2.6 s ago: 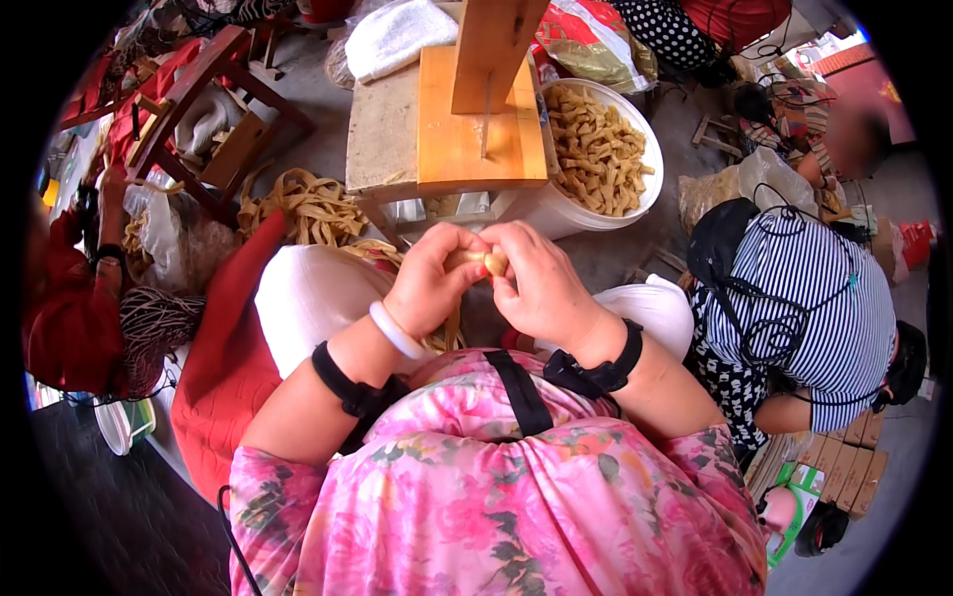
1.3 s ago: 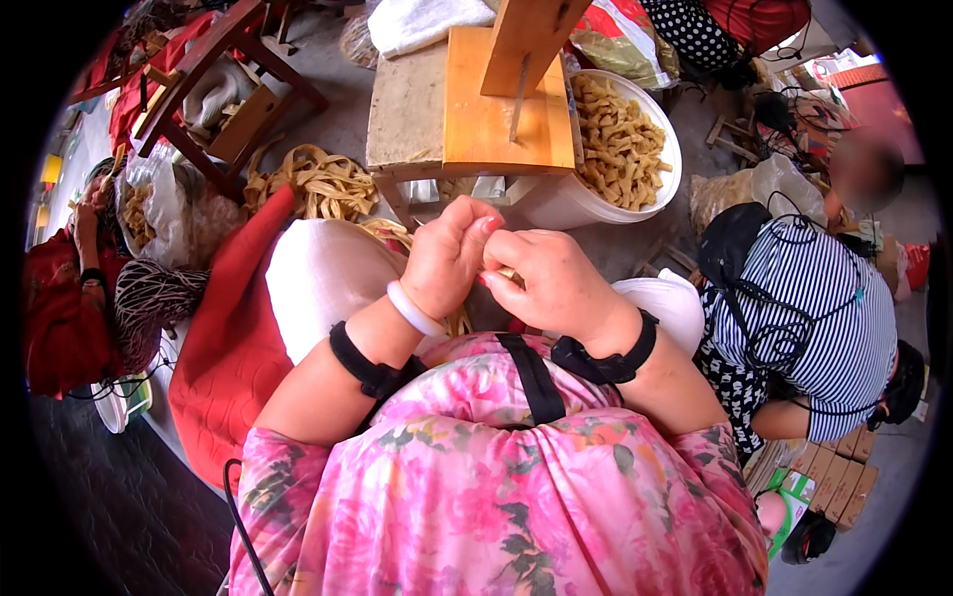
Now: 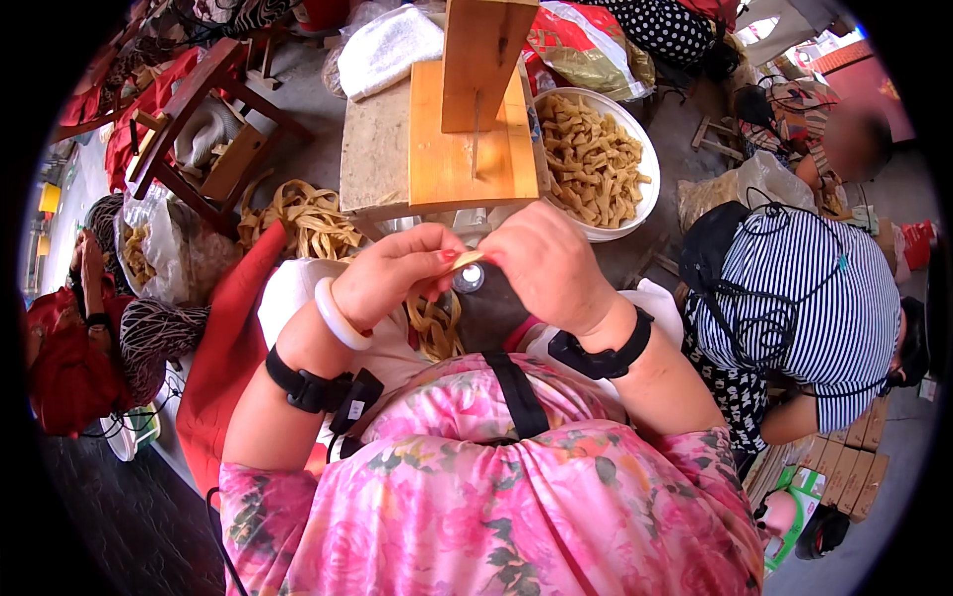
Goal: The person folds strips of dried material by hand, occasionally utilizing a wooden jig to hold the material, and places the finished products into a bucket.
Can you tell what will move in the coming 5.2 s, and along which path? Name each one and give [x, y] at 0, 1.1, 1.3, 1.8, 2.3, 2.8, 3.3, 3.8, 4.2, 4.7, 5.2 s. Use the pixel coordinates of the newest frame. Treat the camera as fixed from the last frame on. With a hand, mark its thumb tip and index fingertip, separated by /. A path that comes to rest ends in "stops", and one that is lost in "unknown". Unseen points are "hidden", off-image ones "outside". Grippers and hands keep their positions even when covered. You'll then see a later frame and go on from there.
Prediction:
long tan strip of dried material: [466, 259] [474, 268] [475, 271] [458, 270] [459, 273] [470, 135] [460, 254] [468, 286] [474, 285] [480, 269] [458, 243]
left hand: [451, 247]/[457, 263] [467, 281]/[468, 262] [468, 280]/[481, 266] [433, 234]/[441, 230] [445, 237]/[448, 232] [445, 129]/[444, 146] [449, 233]/[456, 251] [456, 277]/[481, 249] [469, 285]/[478, 266] [467, 267]/[472, 252] [445, 241]/[458, 242]
right hand: [501, 254]/[493, 242] [490, 285]/[476, 250] [496, 268]/[487, 250] [488, 275]/[487, 269] [501, 283]/[504, 273] [508, 148]/[509, 135] [497, 243]/[492, 230] [471, 296]/[463, 285] [484, 254]/[484, 251] [483, 280]/[477, 254] [475, 268]/[478, 246]

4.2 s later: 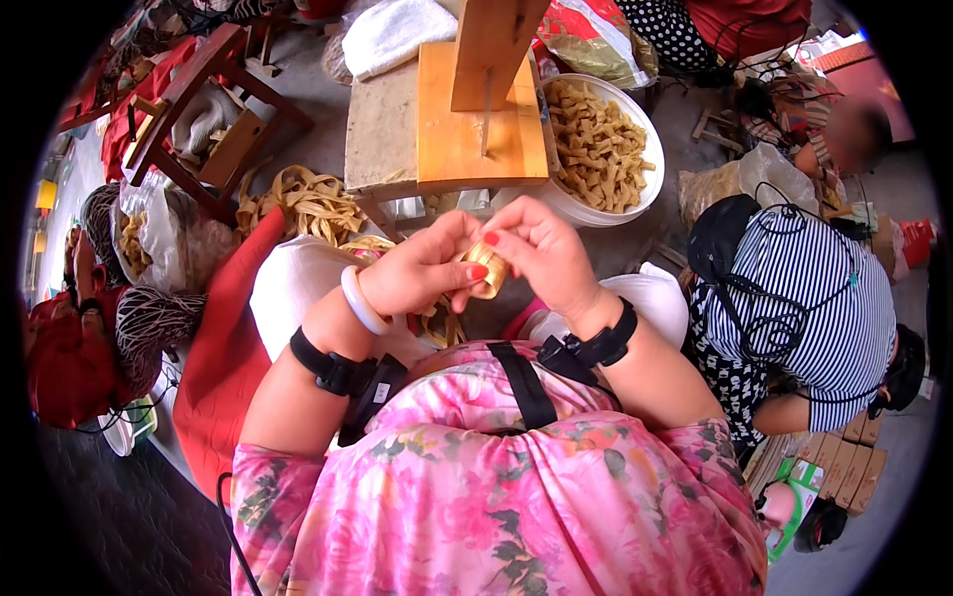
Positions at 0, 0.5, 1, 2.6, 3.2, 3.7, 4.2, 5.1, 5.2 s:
long tan strip of dried material: [484, 268] [490, 251] [468, 224] [486, 173] [447, 193] [511, 287] [484, 284] [472, 237] [442, 231]
small knotted tan piece: hidden hidden hidden hidden [519, 210] [552, 189] [579, 173] hidden hidden
left hand: [479, 268]/[489, 249] [477, 249]/[483, 233] [454, 222]/[467, 223] [461, 153]/[460, 176] [483, 217]/[493, 169] [487, 288]/[507, 251] [473, 286]/[473, 263] [438, 242]/[449, 252] [437, 230]/[462, 211]
right hand: [495, 235]/[495, 233] [493, 262]/[488, 236] [486, 250]/[489, 227] [527, 179]/[526, 170] [528, 223]/[525, 194] [514, 279]/[525, 268] [606, 192]/[608, 193] [514, 239]/[511, 228] [489, 271]/[483, 255]

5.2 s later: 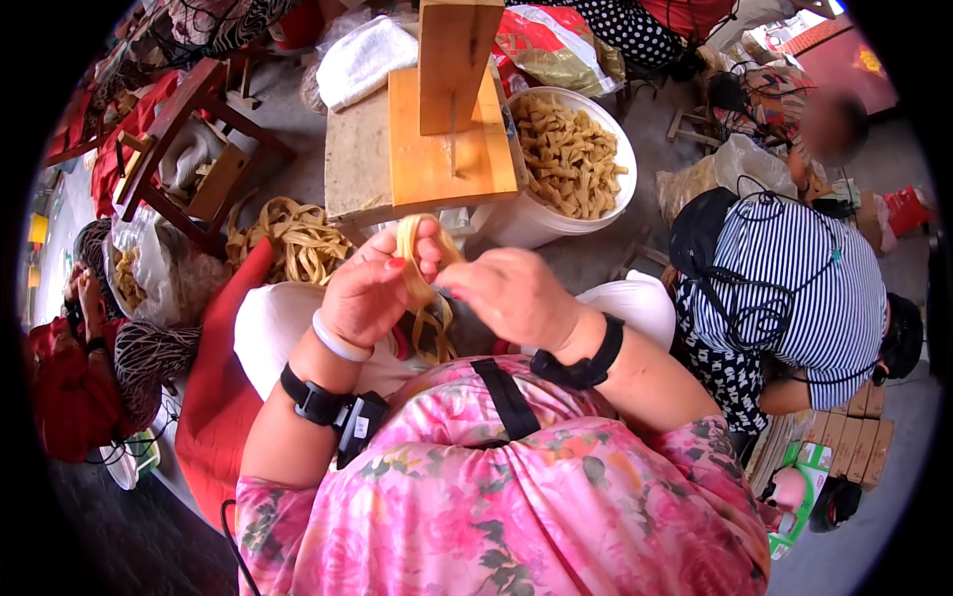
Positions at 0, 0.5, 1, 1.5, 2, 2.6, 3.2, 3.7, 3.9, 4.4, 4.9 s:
long tan strip of dried material: [417, 253] [456, 325] [467, 279] [458, 257] [449, 292] [447, 260] [437, 184] [427, 238] [424, 239] [460, 288] [452, 268]
left hand: [411, 252]/[435, 233] [455, 317]/[469, 309] [464, 285]/[463, 264] [448, 263]/[455, 262] [435, 250]/[442, 254] [423, 252]/[422, 265] [421, 177]/[417, 189] [382, 248]/[400, 251] [412, 276]/[431, 223] [461, 298]/[463, 279] [453, 276]/[455, 261]
right hand: [465, 288]/[457, 273] [461, 295]/[462, 284] [472, 287]/[463, 262] [466, 279]/[477, 271] [471, 299]/[473, 282] [497, 255]/[498, 247] [531, 159]/[529, 137] [504, 254]/[487, 235] [466, 328]/[438, 307] [464, 260]/[465, 257] [472, 262]/[465, 244]

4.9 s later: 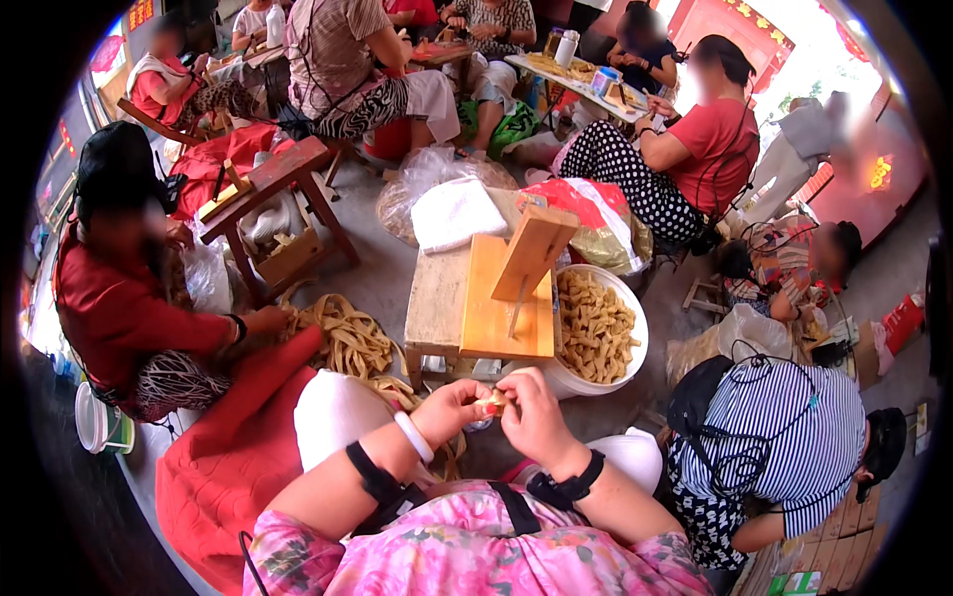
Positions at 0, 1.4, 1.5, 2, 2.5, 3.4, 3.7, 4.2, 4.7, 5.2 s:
long tan strip of dried material: [493, 402] [491, 410] [494, 400] [507, 313] [477, 414] [496, 448] [514, 424] [504, 406] [489, 407] [494, 407]
left hand: [491, 408]/[494, 398] [481, 395]/[480, 400] [473, 391]/[469, 401] [486, 303]/[476, 311] [470, 409]/[471, 417] [500, 439]/[513, 429] [506, 427]/[517, 407] [498, 412]/[505, 405] [478, 373]/[484, 377] [482, 387]/[485, 389]
right hand: [509, 401]/[509, 386] [511, 421]/[518, 414] [524, 404]/[530, 398] [541, 318]/[544, 313] [499, 419]/[496, 408] [508, 436]/[513, 431] [523, 400]/[519, 398] [515, 417]/[518, 402] [513, 428]/[514, 430] [515, 421]/[523, 415]

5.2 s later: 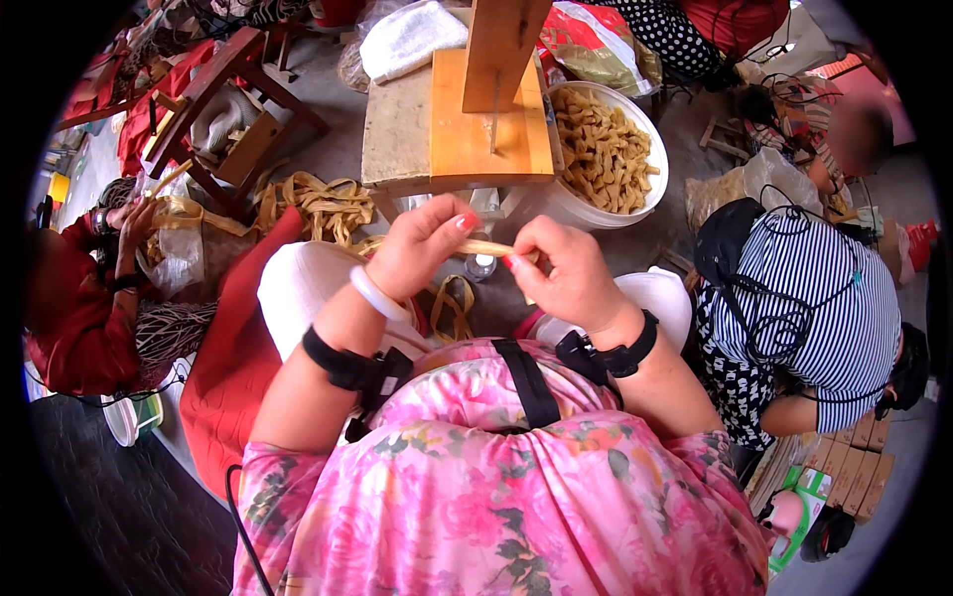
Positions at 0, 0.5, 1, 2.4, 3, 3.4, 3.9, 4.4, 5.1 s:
long tan strip of dried material: [485, 249] [494, 120] [487, 242] [496, 284] [499, 244] [482, 254] [477, 261] [494, 164] [563, 123]
left hand: [468, 225]/[473, 227] [470, 116]/[460, 126] [480, 224]/[487, 240] [488, 275]/[498, 260] [493, 251]/[497, 238] [473, 219]/[485, 224] [472, 217]/[477, 217] [469, 157]/[464, 169] [522, 114]/[541, 118]
right hand: [514, 264]/[523, 255] [528, 130]/[530, 122] [506, 246]/[489, 217] [505, 254]/[508, 249] [517, 243]/[517, 225] [507, 267]/[507, 271] [496, 271]/[504, 262] [534, 165]/[528, 155] [446, 309]/[425, 292]

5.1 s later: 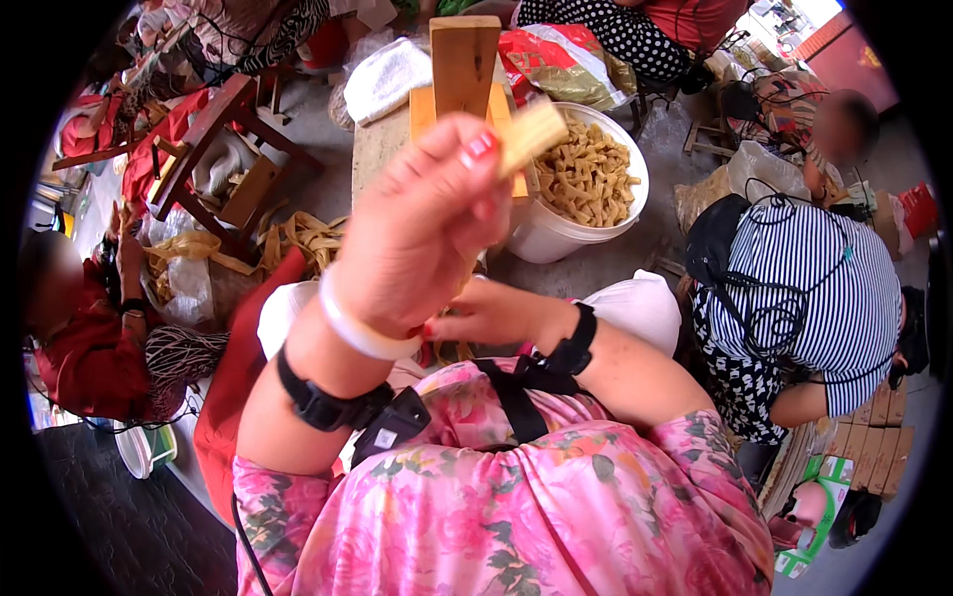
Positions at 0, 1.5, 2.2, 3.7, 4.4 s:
long tan strip of dried material: [514, 146] [487, 354] [464, 282] [464, 195] [461, 269]
left hand: [457, 147]/[478, 147] [475, 336]/[485, 316] [453, 283]/[464, 267] [436, 193]/[441, 207] [452, 257]/[452, 275]
right hand: [432, 330]/[412, 316] [488, 312]/[489, 308] [486, 279]/[486, 266] [499, 196]/[499, 189] [489, 266]/[487, 253]

